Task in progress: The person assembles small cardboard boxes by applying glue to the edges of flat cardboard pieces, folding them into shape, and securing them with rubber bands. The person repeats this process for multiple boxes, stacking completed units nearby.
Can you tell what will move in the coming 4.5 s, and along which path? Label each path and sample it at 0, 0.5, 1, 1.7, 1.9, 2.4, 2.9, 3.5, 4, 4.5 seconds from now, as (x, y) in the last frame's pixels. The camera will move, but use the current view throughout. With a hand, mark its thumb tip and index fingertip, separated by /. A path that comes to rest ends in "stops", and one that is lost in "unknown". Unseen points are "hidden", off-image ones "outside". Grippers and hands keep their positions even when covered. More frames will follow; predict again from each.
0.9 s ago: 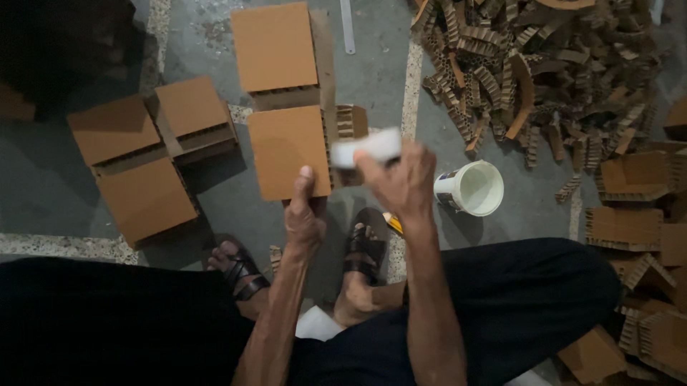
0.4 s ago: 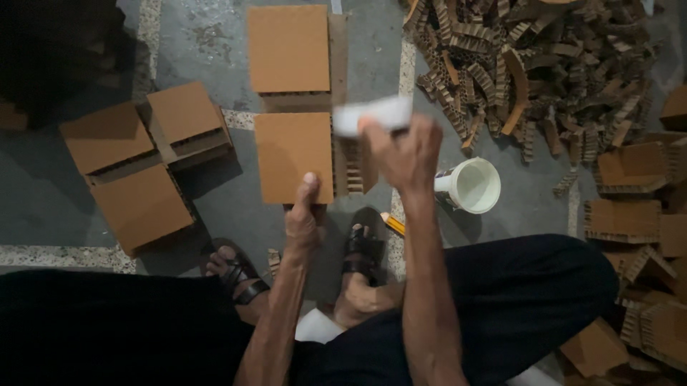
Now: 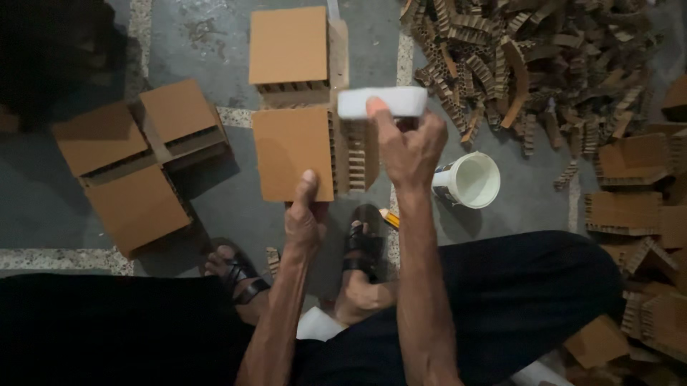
three-panel honeycomb cardboard piece: (303, 107) (303, 131) (304, 149) (304, 149) (318, 161) (332, 170) (321, 170) (323, 166) (322, 169) (327, 171)
white foam glue applicator: (382, 102) (426, 157) (502, 166) (505, 185) (501, 195) (412, 172) (354, 157) (358, 166) (360, 149) (354, 118)
left hand: (307, 176)/(310, 158) (287, 178)/(300, 181) (264, 136)/(226, 130) (284, 137)/(245, 104) (289, 141)/(255, 121) (305, 151)/(291, 136) (310, 155)/(296, 136) (310, 153)/(294, 134) (312, 154)/(297, 135) (316, 154)/(304, 134)
right hand: (379, 107)/(386, 106) (423, 161)/(427, 161) (495, 165)/(501, 167) (497, 183)/(510, 191) (506, 190)/(522, 199) (417, 176)/(427, 163) (351, 159)/(362, 147) (357, 168)/(363, 165) (357, 153)/(363, 149) (354, 123)/(360, 111)

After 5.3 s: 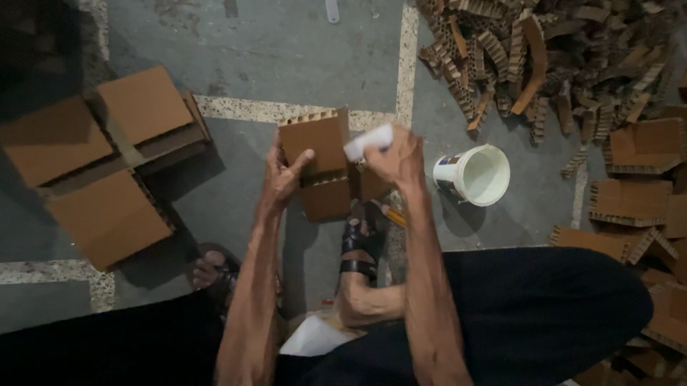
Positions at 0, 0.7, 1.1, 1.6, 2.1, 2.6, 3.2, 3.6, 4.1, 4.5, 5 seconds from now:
three-panel honeycomb cardboard piece: (324, 163) (318, 166) (321, 166) (320, 162) (306, 116) (315, 118) (322, 116) (336, 124) (326, 126) (327, 124) (339, 120)
white foam glue applicator: (369, 142) (364, 137) (368, 143) (366, 146) (515, 178) (490, 176) (494, 184) (460, 166) (387, 119) (383, 125) (404, 116)
left hand: (312, 152)/(298, 126) (307, 152)/(294, 127) (309, 153)/(297, 128) (308, 151)/(299, 127) (263, 139)/(273, 126) (271, 148)/(282, 132) (291, 141)/(303, 127) (310, 148)/(318, 134) (324, 152)/(328, 140) (323, 152)/(329, 139) (332, 156)/(332, 139)
right hand: (373, 144)/(374, 132) (364, 141)/(369, 129) (366, 144)/(372, 137) (368, 152)/(372, 139) (511, 179)/(524, 177) (484, 179)/(499, 179) (502, 180)/(499, 193) (467, 170)/(466, 169) (383, 119)/(393, 100) (379, 132)/(387, 125) (398, 124)/(407, 118)

